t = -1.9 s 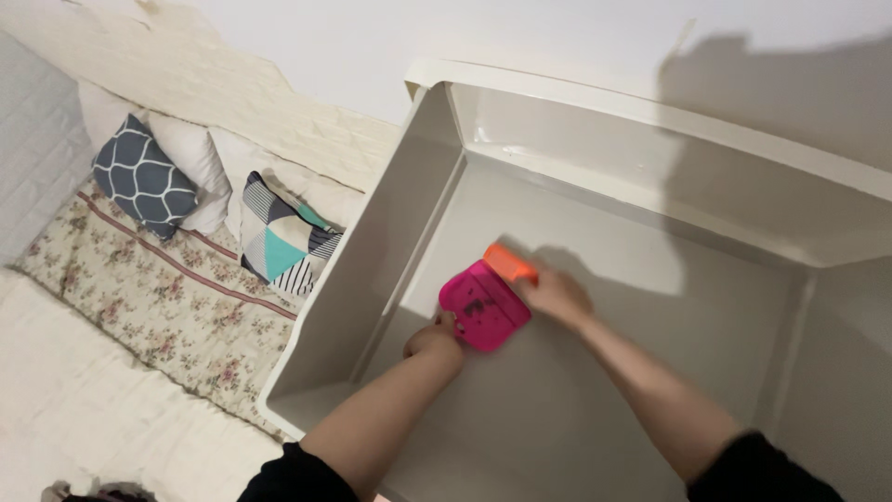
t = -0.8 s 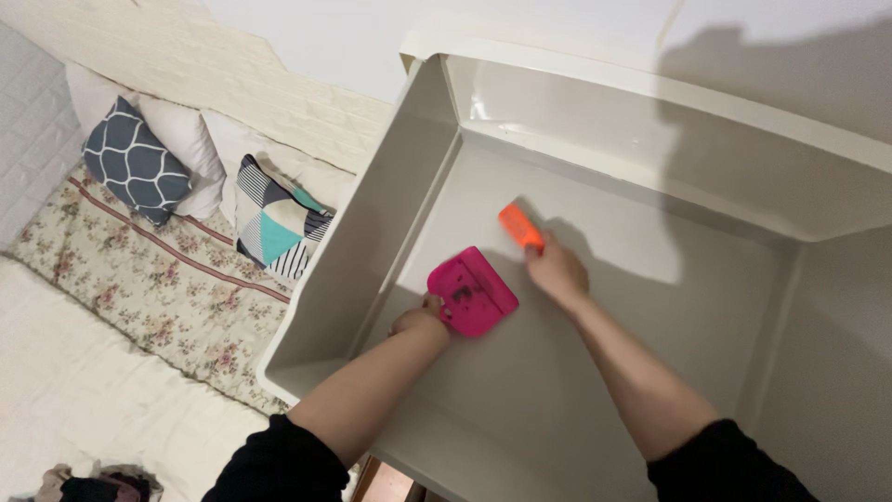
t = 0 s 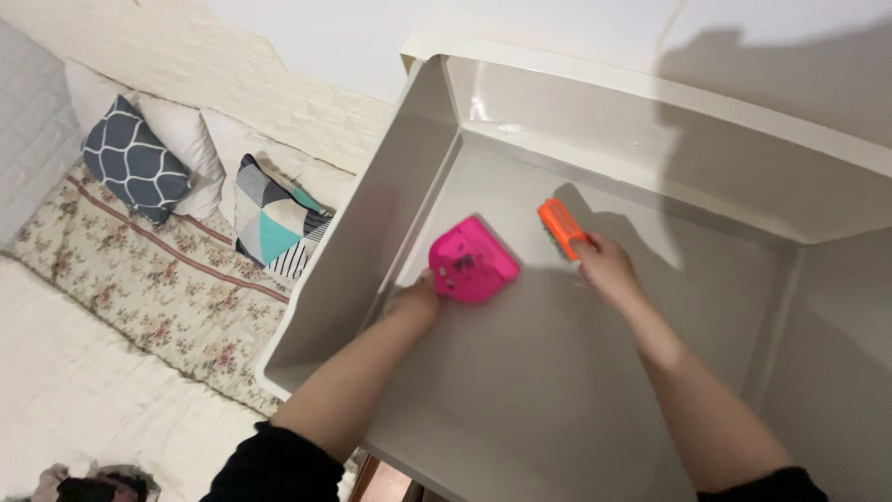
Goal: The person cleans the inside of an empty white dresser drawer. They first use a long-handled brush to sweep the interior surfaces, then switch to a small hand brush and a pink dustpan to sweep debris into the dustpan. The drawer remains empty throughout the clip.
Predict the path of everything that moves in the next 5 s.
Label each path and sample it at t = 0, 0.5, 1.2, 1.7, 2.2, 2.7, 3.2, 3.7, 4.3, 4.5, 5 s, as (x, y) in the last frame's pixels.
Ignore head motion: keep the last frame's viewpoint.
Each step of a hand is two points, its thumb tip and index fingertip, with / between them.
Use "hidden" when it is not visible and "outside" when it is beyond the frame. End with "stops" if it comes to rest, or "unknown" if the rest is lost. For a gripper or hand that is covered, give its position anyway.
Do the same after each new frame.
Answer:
pink dustpan: (470, 262) (458, 189) (456, 178) (454, 176) (456, 173) (457, 177) (462, 195) (468, 230) (473, 232) (469, 236) (463, 249)
orange hand brush: (567, 234) (505, 320) (459, 261) (418, 301) (499, 209) (505, 286) (555, 276) (710, 243) (626, 224) (569, 198) (557, 208)
left hand: (427, 297)/(423, 270) (410, 244)/(404, 212) (418, 242)/(400, 214) (412, 239)/(397, 211) (418, 238)/(399, 213) (420, 239)/(401, 211) (426, 252)/(409, 224) (429, 276)/(422, 242) (433, 278)/(422, 240) (426, 282)/(414, 246) (422, 285)/(419, 246)
right hand: (575, 243)/(571, 245) (508, 329)/(513, 312) (464, 270)/(477, 265) (419, 308)/(429, 311) (488, 209)/(499, 214) (505, 291)/(515, 284) (558, 287)/(567, 279) (698, 259)/(717, 262) (615, 233)/(628, 236) (567, 214)/(571, 218) (558, 222)/(567, 218)

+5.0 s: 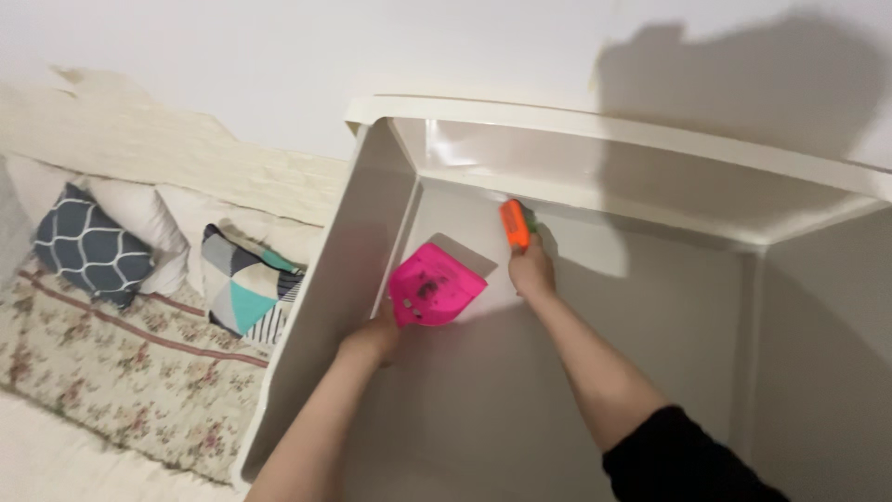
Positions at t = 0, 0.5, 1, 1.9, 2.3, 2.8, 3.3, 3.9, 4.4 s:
pink dustpan: (432, 287) (439, 297) (436, 295) (398, 235) (403, 232) (400, 230) (420, 254) (461, 298) (462, 293)
orange hand brush: (517, 230) (483, 194) (441, 185) (492, 233) (418, 287) (494, 239) (518, 236) (521, 230) (524, 220)
left hand: (397, 332)/(388, 293) (385, 351)/(389, 308) (387, 342)/(384, 312) (364, 299)/(346, 274) (378, 297)/(355, 274) (374, 290)/(353, 268) (388, 305)/(373, 288) (421, 340)/(417, 316) (434, 334)/(427, 317)
right hand: (520, 244)/(530, 237) (491, 205)/(497, 200) (447, 195)/(452, 191) (497, 227)/(494, 236) (414, 229)/(402, 237) (492, 241)/(489, 244) (519, 241)/(521, 234) (528, 236)/(532, 223) (521, 241)/(528, 229)

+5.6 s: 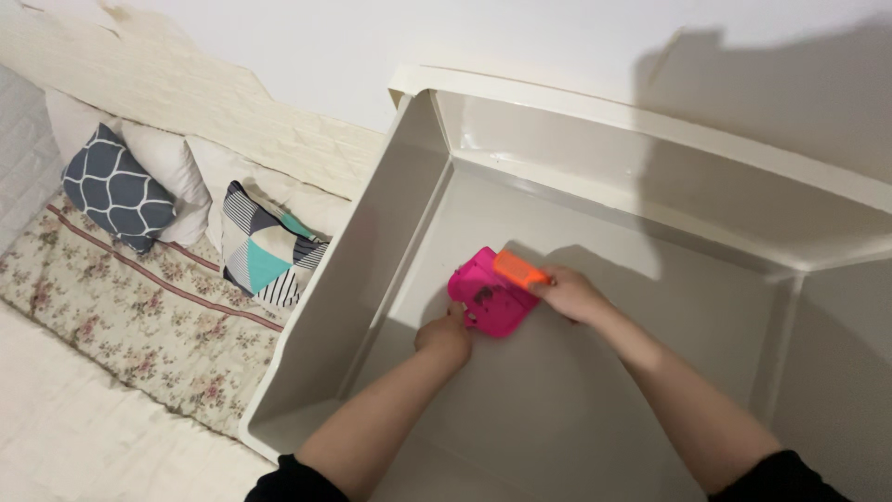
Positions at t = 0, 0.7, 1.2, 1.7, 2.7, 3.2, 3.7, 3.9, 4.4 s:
orange hand brush: (525, 275) (535, 265) (527, 252) (534, 256) (547, 248) stops
left hand: (458, 329)/(450, 308) (454, 339)/(446, 319) (451, 337)/(442, 322) (445, 348)/(438, 322) (487, 296)/(485, 296) (409, 230)/(411, 216) (407, 205)/(408, 208) (447, 228)/(445, 228) (465, 292)/(477, 270)
right hand: (536, 273)/(543, 261) (539, 274)/(548, 264) (529, 260)/(534, 256) (533, 259)/(535, 268) (547, 249)/(544, 258) stops

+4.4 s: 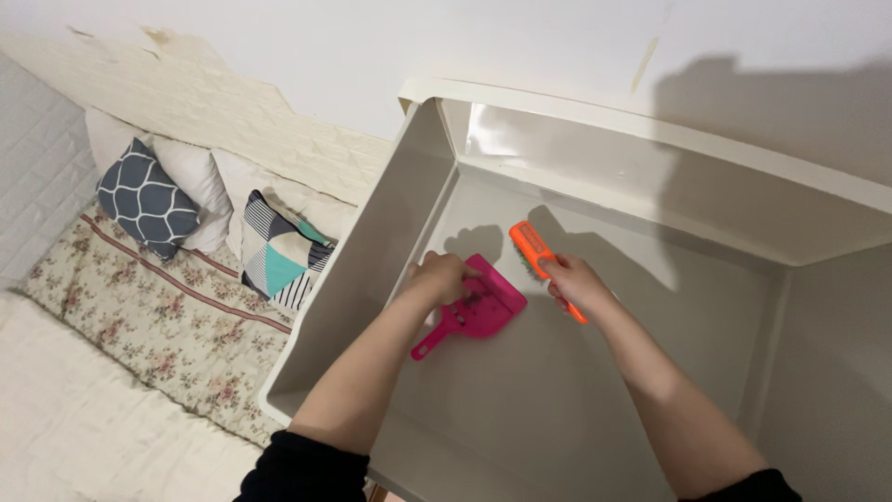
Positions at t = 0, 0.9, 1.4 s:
orange hand brush: (542, 259) (547, 255) (519, 254)
left hand: (468, 298)/(480, 277) (438, 349)/(423, 337) (448, 365)/(431, 344)
right hand: (541, 260)/(537, 269) (550, 244)/(552, 259) (517, 247)/(516, 259)

